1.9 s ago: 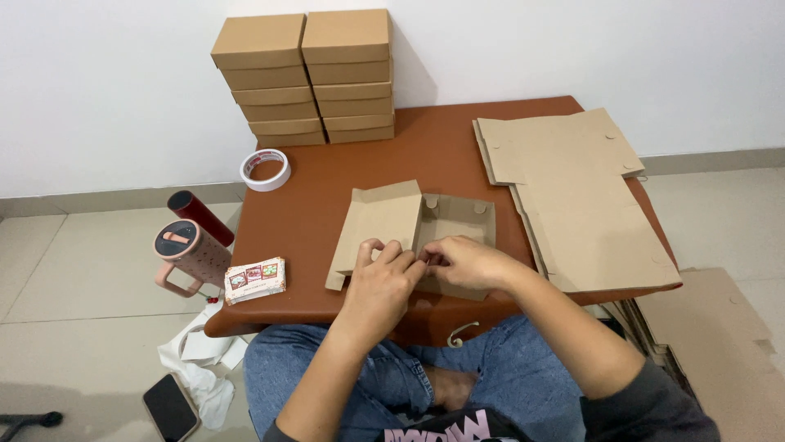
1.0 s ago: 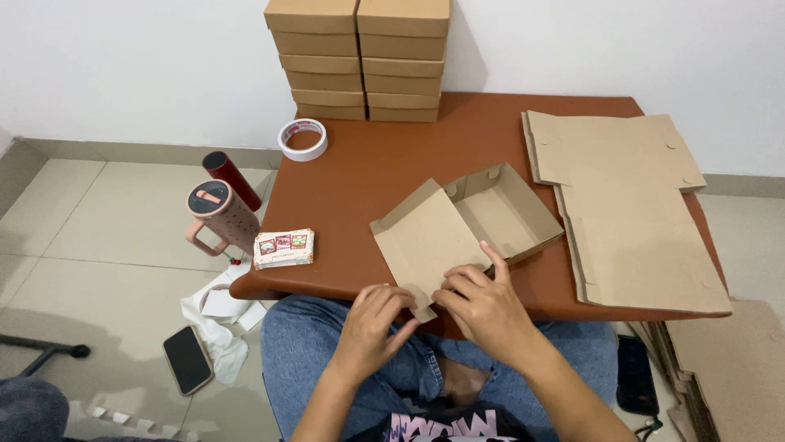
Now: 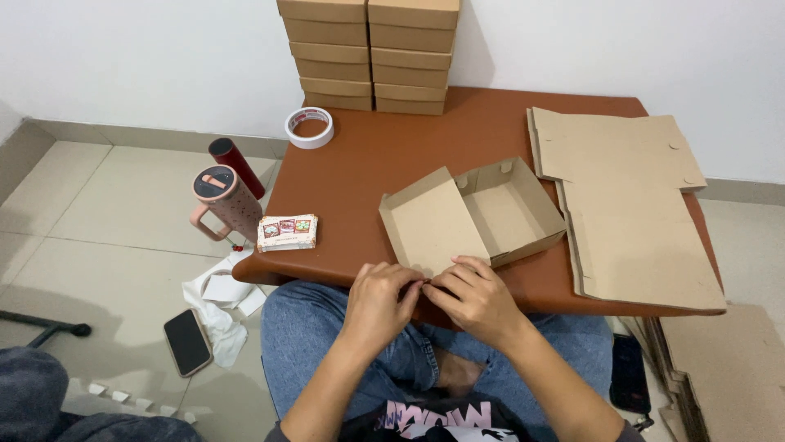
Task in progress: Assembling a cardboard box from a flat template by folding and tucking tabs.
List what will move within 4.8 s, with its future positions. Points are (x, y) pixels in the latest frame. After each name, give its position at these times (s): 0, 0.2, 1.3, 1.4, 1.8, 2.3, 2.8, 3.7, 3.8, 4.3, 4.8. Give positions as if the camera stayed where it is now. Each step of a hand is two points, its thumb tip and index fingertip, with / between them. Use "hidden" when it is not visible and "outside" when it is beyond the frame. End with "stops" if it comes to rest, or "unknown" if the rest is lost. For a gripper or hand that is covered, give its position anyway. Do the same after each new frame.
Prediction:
brown cardboard box with hinged lid: (472, 222) (475, 220) (474, 223) (474, 222) (473, 222) (473, 222) (472, 227) (473, 219) (472, 215) (482, 213) (491, 221)
left hand: (416, 287)/(422, 281) (415, 281)/(419, 277) (417, 282)/(413, 280) (416, 281)/(414, 280) (413, 277)/(412, 280) (415, 277)/(412, 279) (415, 280)/(414, 283) (420, 289)/(423, 275) (419, 277)/(423, 268) (441, 279)/(446, 277) (469, 291)/(457, 283)
right hand: (428, 288)/(431, 291) (427, 289)/(430, 292) (426, 290)/(431, 302) (424, 288)/(430, 300) (423, 289)/(431, 299) (423, 291)/(432, 299) (422, 294)/(428, 306) (443, 276)/(434, 271) (446, 253)/(435, 247) (443, 270)/(441, 276) (473, 300)/(467, 291)

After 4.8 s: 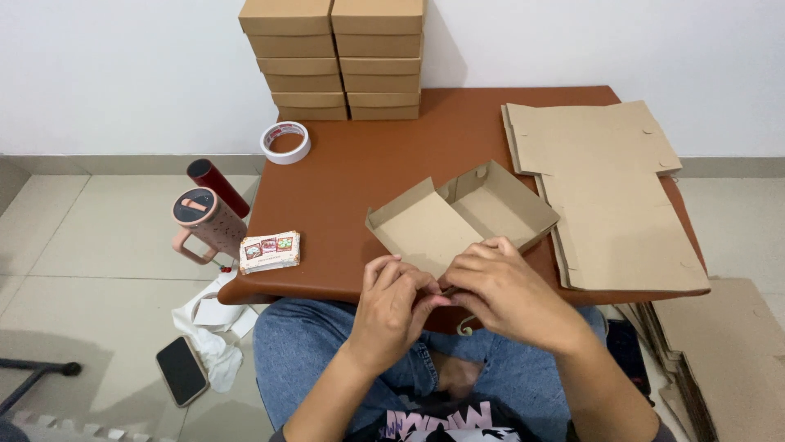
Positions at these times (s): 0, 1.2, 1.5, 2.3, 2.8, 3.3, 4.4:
brown cardboard box with hinged lid: (461, 222) (446, 220) stops
left hand: (446, 294)/(433, 287) (470, 281)/(476, 277) (479, 284)/(480, 283) (488, 291)/(483, 295) (486, 297)/(487, 300) (486, 296)/(485, 300) (478, 294)/(479, 294)
right hand: (452, 302)/(446, 293) (511, 287)/(516, 282) (515, 271)/(518, 263) (502, 289)/(493, 277) (500, 295)/(492, 284) (498, 301)/(490, 290) (503, 301)/(486, 281)

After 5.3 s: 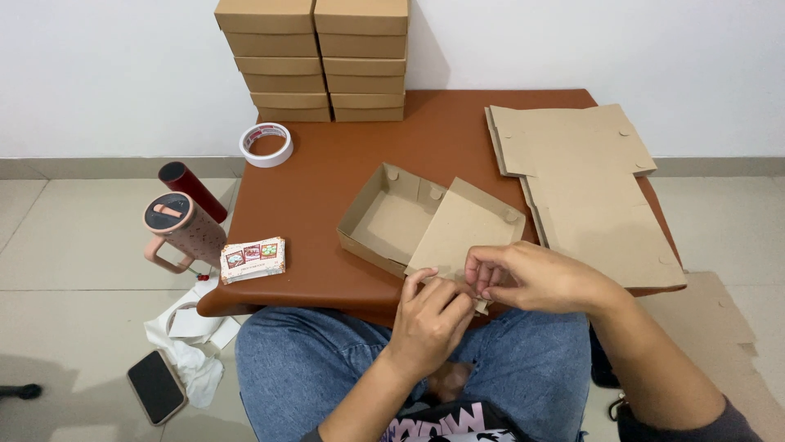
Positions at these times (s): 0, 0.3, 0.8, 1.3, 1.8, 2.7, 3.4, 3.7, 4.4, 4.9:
brown cardboard box with hinged lid: (432, 228) (433, 226) (426, 220) (436, 216) (419, 218) (428, 217) stops
small printed card: (253, 257) (253, 257) (253, 257) (253, 257) (253, 257) (255, 256) (249, 256) (274, 266) (424, 233) (427, 228)
left hand: (472, 303)/(471, 304) (476, 309)/(477, 292) (476, 278)/(469, 282) (400, 298)/(392, 274) (420, 286)/(416, 271) (253, 280)/(242, 238) (246, 278)/(237, 245) (254, 277)/(257, 251) (396, 230)/(406, 223) (414, 218)/(414, 220)
right hand: (488, 298)/(477, 291) (487, 287)/(475, 288) (485, 308)/(487, 290) (538, 212)/(531, 211) (451, 295)/(448, 275) (268, 285)/(277, 230) (266, 278)/(268, 240) (305, 275)/(289, 243) (445, 233)/(436, 225) (444, 226)/(444, 222)

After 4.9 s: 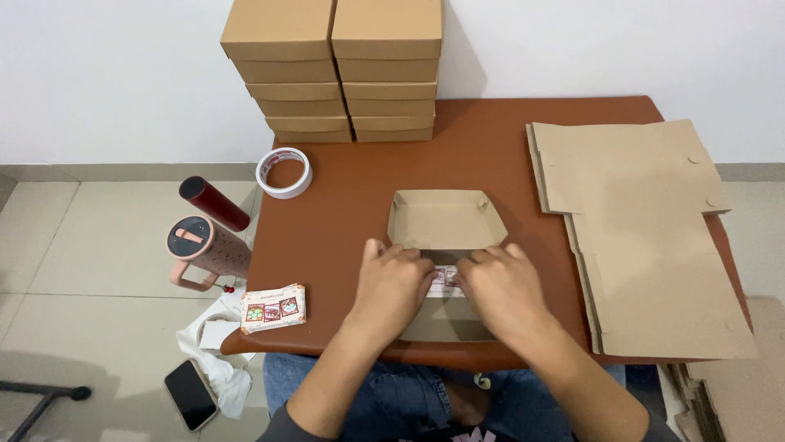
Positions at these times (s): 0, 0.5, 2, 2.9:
brown cardboard box with hinged lid: (446, 258) (448, 263) (443, 298) (443, 293)
left hand: (429, 271)/(429, 273) (392, 227)/(384, 226) (394, 353)/(399, 326) (417, 348)/(399, 327)
right hand: (464, 277)/(464, 272) (502, 228)/(507, 221) (502, 349)/(492, 316) (465, 342)/(491, 313)

